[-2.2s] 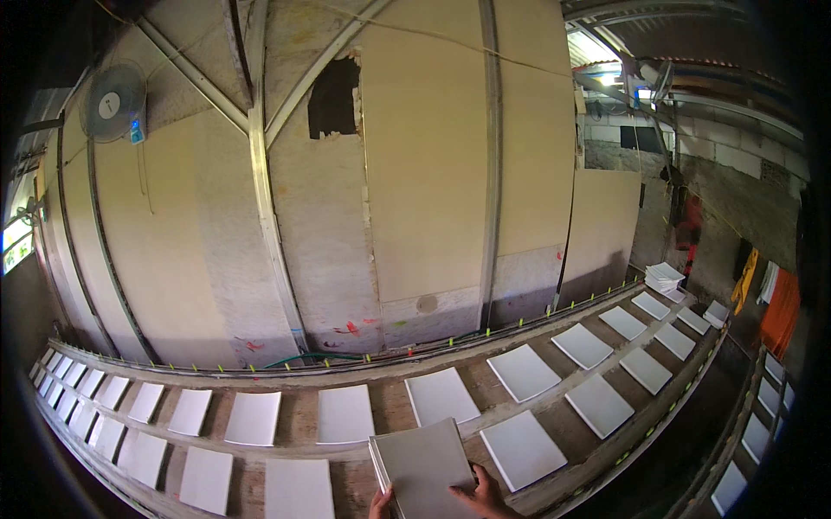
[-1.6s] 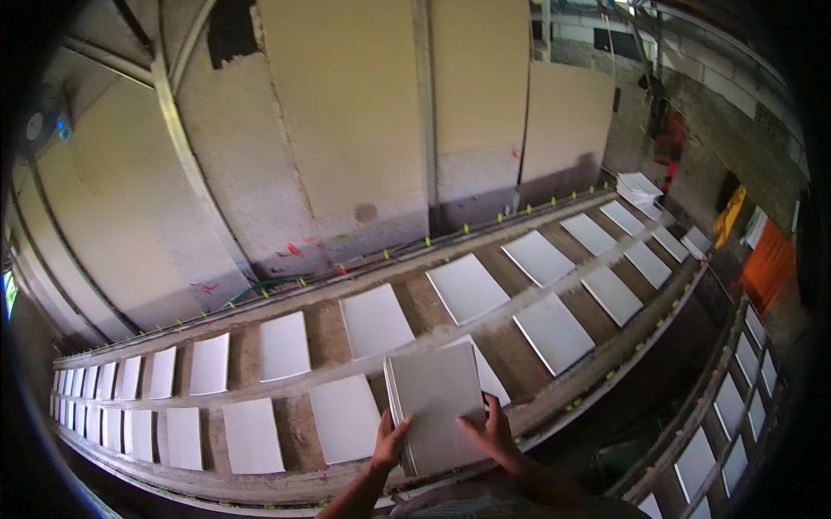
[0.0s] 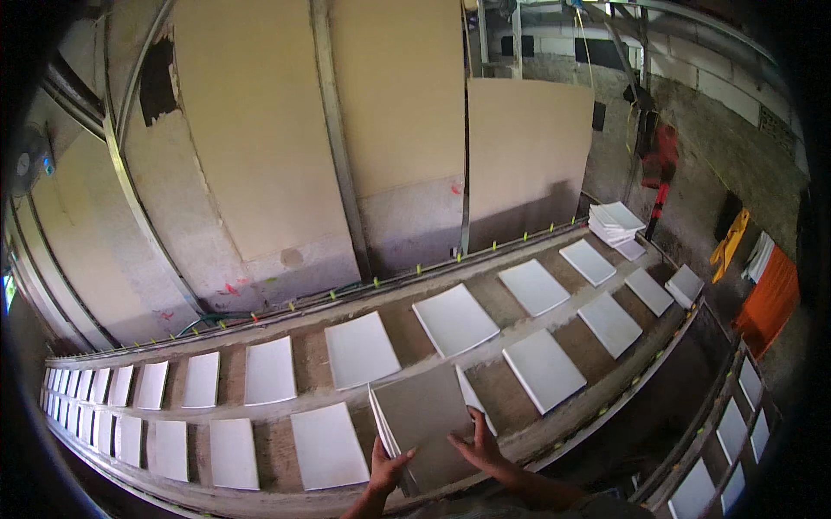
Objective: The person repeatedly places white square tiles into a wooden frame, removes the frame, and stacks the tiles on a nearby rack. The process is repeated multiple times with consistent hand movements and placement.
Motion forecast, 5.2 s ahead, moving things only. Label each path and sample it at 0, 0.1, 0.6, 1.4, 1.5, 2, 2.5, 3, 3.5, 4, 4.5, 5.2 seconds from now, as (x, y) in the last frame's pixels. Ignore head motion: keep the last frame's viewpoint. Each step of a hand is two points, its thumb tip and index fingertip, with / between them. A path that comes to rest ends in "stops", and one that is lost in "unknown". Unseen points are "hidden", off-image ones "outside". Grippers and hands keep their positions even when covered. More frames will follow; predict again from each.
stack of white sheets: (423, 426) (444, 420) (473, 414) (545, 375) (544, 376) (552, 374) (593, 345) (607, 343) (614, 329) (624, 319) (631, 318) (651, 302)
left hand: (411, 450)/(397, 433) (436, 446)/(418, 428) (450, 433)/(438, 425) (524, 406)/(507, 401) (524, 408)/(508, 402) (534, 396)/(521, 391) (572, 369)/(556, 368) (595, 369)/(575, 367) (609, 350)/(593, 349) (621, 341)/(604, 343) (627, 333)/(610, 337) (643, 318)/(630, 321)
right hand: (450, 438)/(471, 409) (472, 430)/(488, 400) (503, 425)/(519, 402) (580, 366)/(587, 365) (585, 361)/(590, 358) (584, 370)/(590, 365) (623, 333)/(622, 327) (634, 325)/(633, 324) (634, 318)/(630, 313) (641, 299)/(639, 295) (647, 304)/(646, 299) (670, 291)/(660, 282)

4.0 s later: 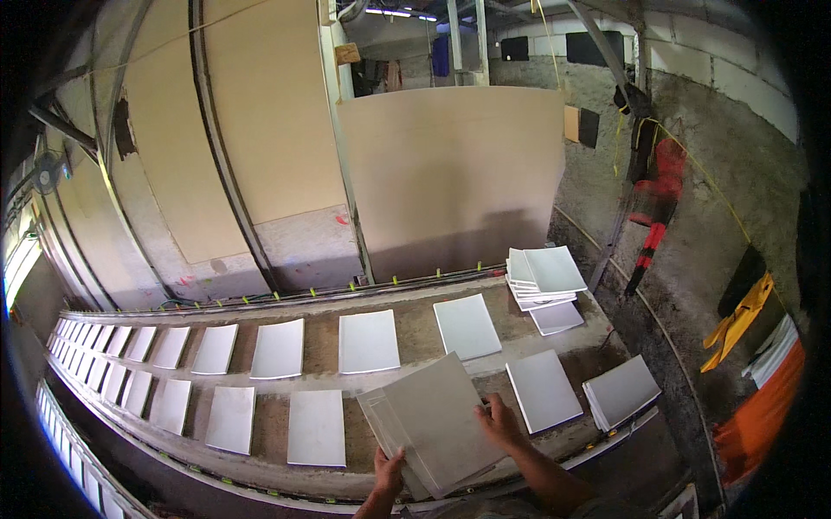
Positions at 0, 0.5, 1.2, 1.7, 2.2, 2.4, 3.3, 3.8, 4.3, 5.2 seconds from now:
stack of white sheets: (432, 424) (455, 426) (517, 413) (542, 399) (581, 382) (579, 381) (598, 390) (612, 431) (649, 450) (636, 442)
white rectangular sheet pad: hidden hidden hidden hidden hidden (593, 375) (628, 336) (616, 327) (606, 394) (611, 398)
left hand: (404, 448)/(395, 438) (429, 443)/(420, 434) (483, 432)/(478, 423) (522, 422)/(513, 414) (570, 407)/(559, 406) (575, 405)/(563, 404) (613, 406)/(596, 402) (628, 454)/(611, 446) (671, 456)/(652, 455) (656, 453)/(641, 457)
right hand: (478, 409)/(488, 400) (491, 418)/(503, 407) (550, 412)/(555, 386) (570, 398)/(583, 374) (606, 384)/(615, 355) (612, 375)/(618, 351) (636, 325)/(629, 317) (625, 315)/(616, 307) (606, 377)/(589, 364) (612, 388)/(599, 376)

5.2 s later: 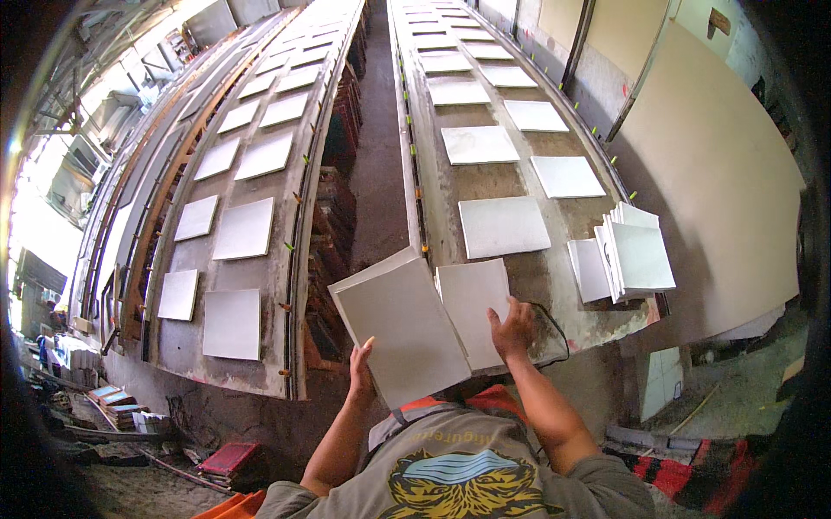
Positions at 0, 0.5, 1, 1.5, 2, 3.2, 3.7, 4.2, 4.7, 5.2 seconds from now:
stack of white sheets: (401, 331) (446, 311) (406, 308) (388, 320) (418, 317) (427, 282) (441, 307) (466, 312) (459, 313) (448, 306)
white rectangular sheet pad: (475, 311) (494, 278) (494, 278) hidden hidden hidden hidden hidden hidden hidden
white rectangular sheet pad: hidden hidden (478, 285) (474, 309) (481, 307) (474, 366) (474, 366) hidden hidden hidden
small bunch of white sheets: hidden hidden hidden hidden hidden (492, 296) (544, 284) (554, 284) (537, 296) (499, 296)
left hand: (368, 344)/(377, 337) (415, 322)/(415, 319) (399, 318)/(396, 313) (361, 338)/(365, 326) (379, 325)/(390, 321) (426, 302)/(426, 300) (417, 313)/(410, 308) (445, 316)/(434, 314) (447, 321)/(420, 311) (442, 310)/(444, 303)
right hand: (488, 312)/(509, 296) (479, 315)/(499, 300) (507, 286)/(518, 278) (500, 310)/(512, 299) (496, 316)/(514, 300) (518, 313)/(520, 304) (567, 301)/(568, 294) (577, 302)/(578, 295) (561, 312)/(562, 303) (529, 303)/(532, 291)

